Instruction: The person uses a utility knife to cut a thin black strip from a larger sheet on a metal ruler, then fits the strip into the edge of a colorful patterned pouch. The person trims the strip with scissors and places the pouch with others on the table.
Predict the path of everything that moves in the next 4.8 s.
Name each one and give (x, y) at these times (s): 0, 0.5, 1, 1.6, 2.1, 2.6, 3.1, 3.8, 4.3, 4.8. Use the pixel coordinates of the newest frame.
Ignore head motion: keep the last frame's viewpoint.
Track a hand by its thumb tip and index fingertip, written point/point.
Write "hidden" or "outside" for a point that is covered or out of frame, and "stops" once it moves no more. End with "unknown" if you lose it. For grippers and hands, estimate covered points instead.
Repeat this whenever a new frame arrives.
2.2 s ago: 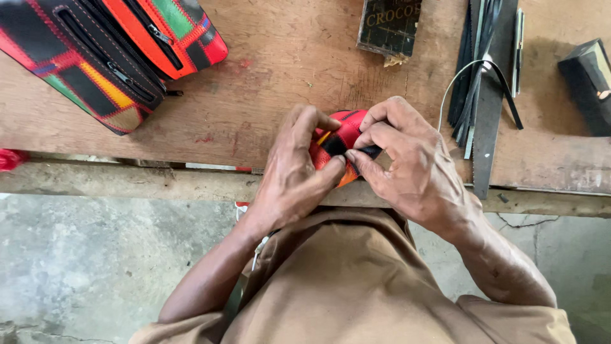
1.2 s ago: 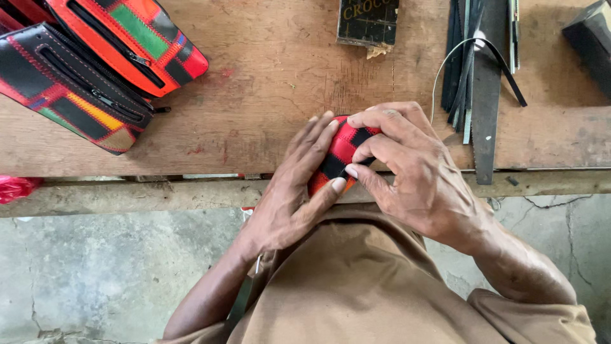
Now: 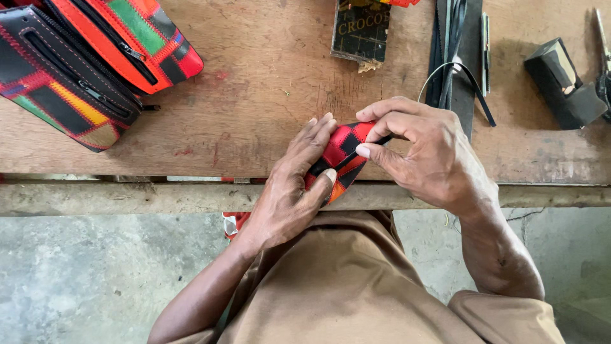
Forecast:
red patchwork pouch: (342, 155) (344, 155) (350, 159) (350, 163) (351, 164) (350, 165) (343, 171) (352, 144) (334, 149) (333, 145)
thin black strip: (349, 160) (349, 159) (365, 147) (370, 143) (370, 141) (368, 142) (348, 168) (352, 169) (347, 187) (344, 184)
left hand: (329, 177)/(332, 120) (334, 176)/(335, 122) (358, 154)/(355, 120) (356, 154)/(355, 122) (356, 155)/(356, 122) (355, 155)/(357, 124) (376, 141)/(354, 121) (356, 174)/(382, 120) (357, 181)/(357, 146) (360, 175)/(359, 139)
right hand: (364, 152)/(371, 140) (360, 153)/(372, 144) (376, 152)/(382, 140) (395, 130)/(399, 122) (392, 126)/(397, 118) (389, 127)/(393, 121) (386, 126)/(374, 127) (370, 174)/(372, 157) (377, 191)/(383, 183) (371, 180)/(383, 175)

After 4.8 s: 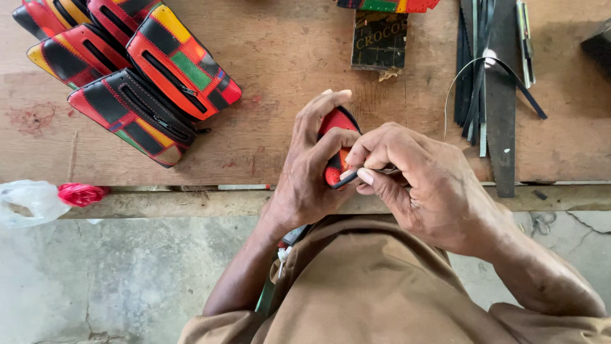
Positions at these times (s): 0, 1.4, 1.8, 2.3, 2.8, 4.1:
red patchwork pouch: (338, 146) (323, 156) (322, 156) (323, 155) (330, 159) (330, 161)
thin black strip: (346, 180) (336, 182) (335, 182) (348, 164) (340, 172) (337, 172)
left hand: (369, 173)/(359, 139) (327, 201)/(315, 134) (327, 201)/(313, 137) (336, 190)/(309, 135) (328, 195)/(304, 143) (328, 198)/(302, 146)
right hand: (364, 174)/(372, 168) (347, 173)/(353, 161) (346, 172)/(350, 161) (343, 174)/(353, 162) (351, 149)/(355, 148) (347, 153)/(351, 148)

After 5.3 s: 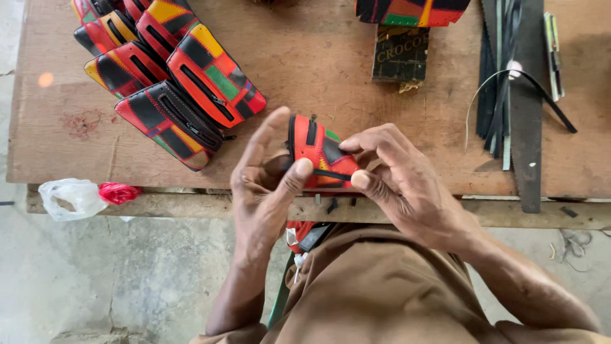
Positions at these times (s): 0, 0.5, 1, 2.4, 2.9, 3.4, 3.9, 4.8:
red patchwork pouch: (320, 153) (349, 158) (450, 137) outside outside outside outside outside
thin black strip: (331, 175) (363, 167) hidden outside outside outside outside outside
left hand: (312, 167)/(285, 113) (354, 174)/(339, 114) (432, 190)/(449, 146) outside outside outside (603, 77)/outside outside
right hand: (353, 170)/(348, 147) (375, 145)/(359, 129) (471, 167)/(495, 122) outside outside/(610, 229) (596, 266)/(573, 251) (593, 253)/(573, 235) (590, 232)/(596, 238)

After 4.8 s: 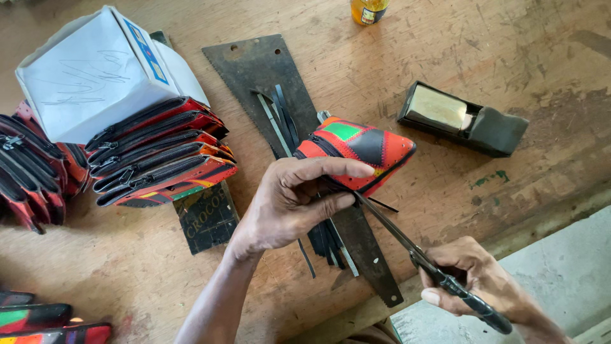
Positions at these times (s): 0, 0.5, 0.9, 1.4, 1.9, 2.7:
red patchwork pouch: (358, 156) (333, 183) (344, 270) (311, 250) (317, 241) (304, 279)
thin black strip: (389, 172) (353, 182) (344, 267) hidden hidden hidden
black-handled scissors: (427, 263) (485, 169) (491, 192) stops
left hand: (351, 204)/(365, 172) (313, 255)/(323, 192) outside/(282, 300) outside/(266, 334) (177, 316)/(168, 316) (192, 304)/(188, 301)
right hand: (430, 296)/(444, 289) (501, 192)/(521, 165) (332, 271)/(336, 253) (298, 277)/(303, 262) (312, 264)/(303, 240) (288, 283)/(291, 242)

